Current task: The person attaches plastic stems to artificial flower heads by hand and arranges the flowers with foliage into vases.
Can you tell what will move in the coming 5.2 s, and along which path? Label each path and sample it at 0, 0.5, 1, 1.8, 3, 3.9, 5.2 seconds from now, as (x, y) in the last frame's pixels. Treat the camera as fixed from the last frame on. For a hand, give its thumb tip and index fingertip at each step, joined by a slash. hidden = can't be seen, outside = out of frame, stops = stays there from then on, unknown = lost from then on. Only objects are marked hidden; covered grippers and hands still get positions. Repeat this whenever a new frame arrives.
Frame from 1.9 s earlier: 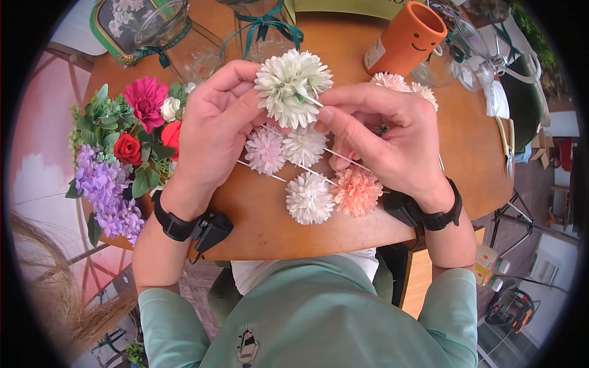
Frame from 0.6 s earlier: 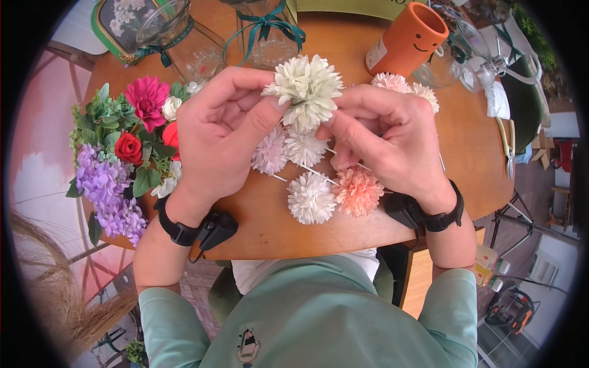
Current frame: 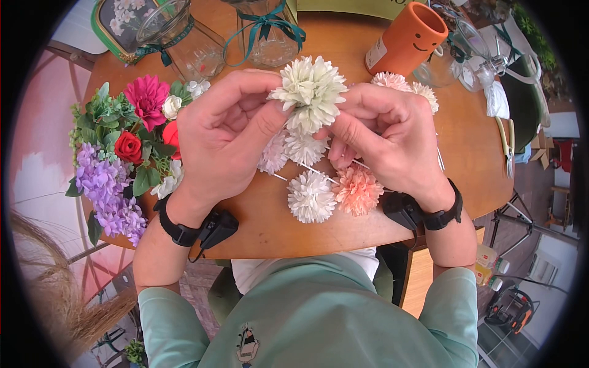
pale green pompom flower: (310, 93) (398, 31) (362, 125) (380, 127) stops
pink rose head: hidden (318, 89) (317, 76) (309, 83) (309, 83) (308, 84) (304, 86)
white plastic stem: hidden hidden hidden hidden (450, 151) (441, 147) (465, 103)
left hand: (281, 110)/(285, 82) (276, 93)/(291, 61) (292, 122)/(316, 96) (292, 102)/(296, 78) (293, 103)/(297, 79) (294, 101)/(300, 78) (281, 99)/(292, 61)
right hand: (334, 120)/(322, 122) (407, 64)/(392, 51) (399, 140)/(402, 143) (444, 140)/(447, 138) (441, 143)/(449, 137) (434, 131)/(444, 133) (467, 88)/(460, 81)

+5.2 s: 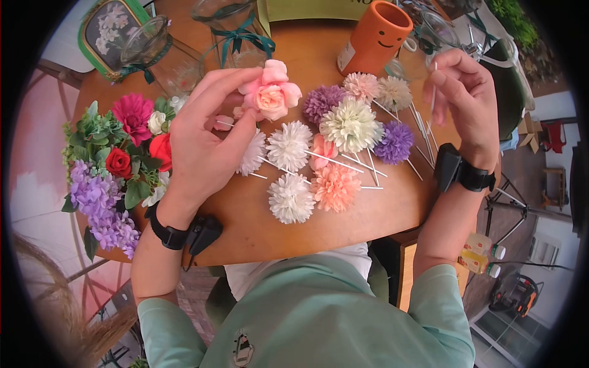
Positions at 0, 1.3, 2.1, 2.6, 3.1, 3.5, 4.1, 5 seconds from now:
pink rose head: (271, 94) (259, 82) (264, 93) (260, 91) (273, 99) (274, 102) (275, 104) (309, 108)
white plastic stem: (433, 92) (303, 125) (283, 131) (285, 131) (293, 136) (314, 160) (313, 160) (345, 157)
left hand: (254, 108)/(260, 71) (235, 89)/(238, 88) (235, 89)/(241, 91) (239, 96)/(236, 92) (250, 117)/(242, 115) (261, 119)/(258, 92) (273, 124)/(271, 97) (241, 114)/(246, 89)
right hand: (434, 77)/(427, 71) (313, 141)/(306, 130) (294, 148)/(289, 139) (294, 148)/(289, 143) (293, 140)/(286, 135) (294, 133)/(289, 132) (294, 130)/(285, 137) (332, 137)/(331, 142)

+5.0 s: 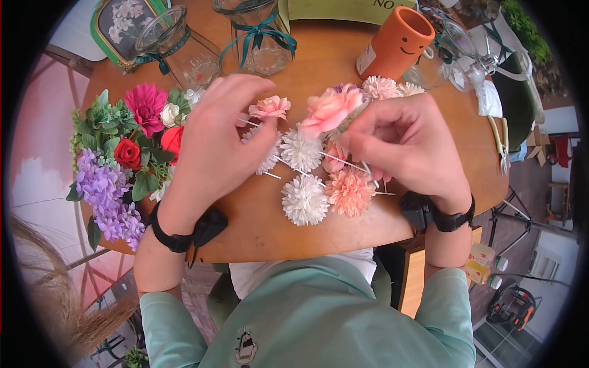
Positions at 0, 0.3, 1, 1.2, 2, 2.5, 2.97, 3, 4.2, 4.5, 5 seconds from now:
pink rose head: (329, 110) (317, 123) stops
white plastic stem: hidden hidden hidden hidden hidden hidden hidden hidden hidden (440, 150) (435, 119)
left hand: (260, 112)/(267, 86) (266, 118)/(263, 105) stops
right hand: (353, 141)/(351, 146) (350, 145)/(366, 152) (425, 119)/(439, 123) (433, 120)/(441, 125) (444, 130)/(449, 130) (448, 114)/(452, 116) (443, 121)/(440, 118) (443, 121)/(440, 118) (445, 137)/(446, 134) (444, 141)/(445, 139) (441, 128)/(447, 125)

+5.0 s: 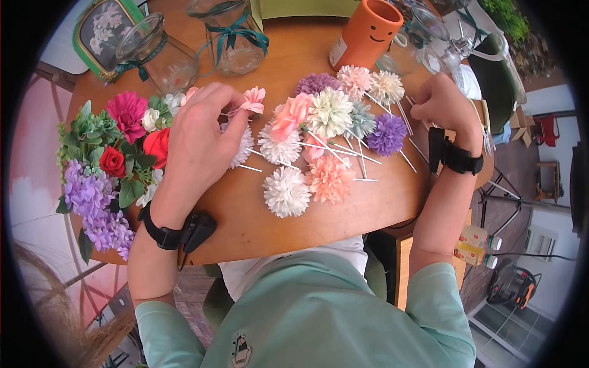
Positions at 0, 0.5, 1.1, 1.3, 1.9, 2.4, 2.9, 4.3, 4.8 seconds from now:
pink rose head: (252, 101) (257, 94) (263, 94) (263, 93) (264, 89) (267, 95) (270, 94) (285, 106) (254, 92)
white plastic stem: (411, 104) (353, 92) (288, 121) (289, 120) (290, 122) (290, 121) (292, 120) hidden (286, 121)
left hand: (241, 111)/(236, 104) (242, 95)/(244, 89) (248, 99)/(250, 89) (247, 101)/(250, 90) (250, 105)/(252, 94) (250, 111)/(254, 95) (255, 111)/(259, 97) (263, 125)/(269, 110) (260, 105)/(248, 68)
right hand: (418, 112)/(424, 109) (363, 104)/(357, 92) (298, 127)/(286, 117) (300, 125)/(286, 117) (294, 128)/(285, 123) (296, 124)/(286, 119) (292, 124)/(284, 115) (292, 128)/(292, 122) (288, 129)/(285, 122)

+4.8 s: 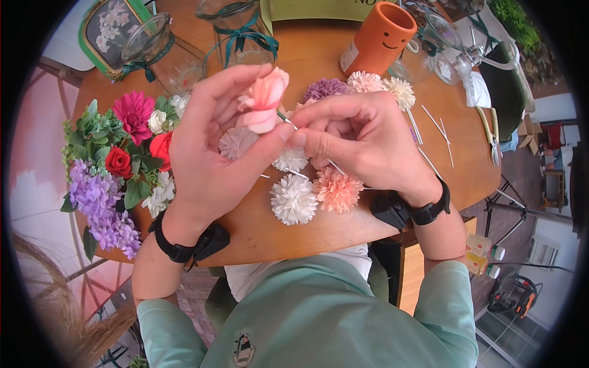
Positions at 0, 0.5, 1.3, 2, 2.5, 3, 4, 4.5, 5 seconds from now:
pink rose head: (263, 100) (270, 107) (276, 107) (376, 80) stops
white plastic stem: (294, 127) (296, 126) (300, 126) (394, 116) stops
bunch of white plastic stems: (432, 127) (432, 127) (432, 127) (432, 127) (435, 134) (433, 152) (431, 121) (440, 119) (437, 116)
left hand: (269, 113)/(257, 75) (266, 120)/(266, 98) (273, 122)/(272, 95) (261, 114)/(261, 79) (265, 115)/(266, 85) (266, 113)/(265, 83) unknown
right hand: (297, 138)/(294, 130) (301, 134)/(297, 131) (309, 133)/(306, 129) (438, 105)/(446, 106) (439, 129)/(441, 127) (438, 160)/(446, 152) (422, 108)/(435, 109) (440, 119)/(445, 123) (438, 102)/(443, 111)

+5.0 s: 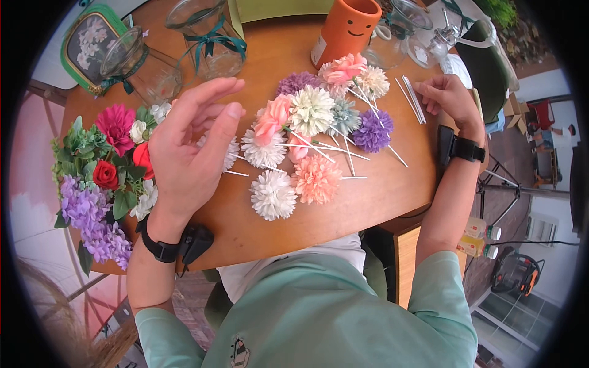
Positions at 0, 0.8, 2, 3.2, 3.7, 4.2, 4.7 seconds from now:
bunch of white plastic stems: (413, 99) (417, 94) hidden (428, 93) stops
small glass vase with ribbon: (391, 40) (391, 40) hidden (410, 39) (414, 34) stops
orange smiley-face vase: (346, 30) (346, 30) (346, 30) (346, 30) (338, 28) (298, 46) (285, 59)
pink rose with white stem: hidden hidden (183, 123) (202, 104) (203, 112) (201, 107) outside
left hand: (230, 111)/(229, 81) (217, 106)/(216, 75) (198, 121)/(193, 109) (204, 125)/(205, 98) (201, 120)/(201, 82) (193, 120)/(194, 105) outside
right hand: (415, 86)/(421, 95) (415, 90)/(421, 93) (373, 26)/(367, 21) (404, 28)/(427, 12) (330, 23)/outside (286, 59)/(302, 12) (274, 83)/(284, 20)

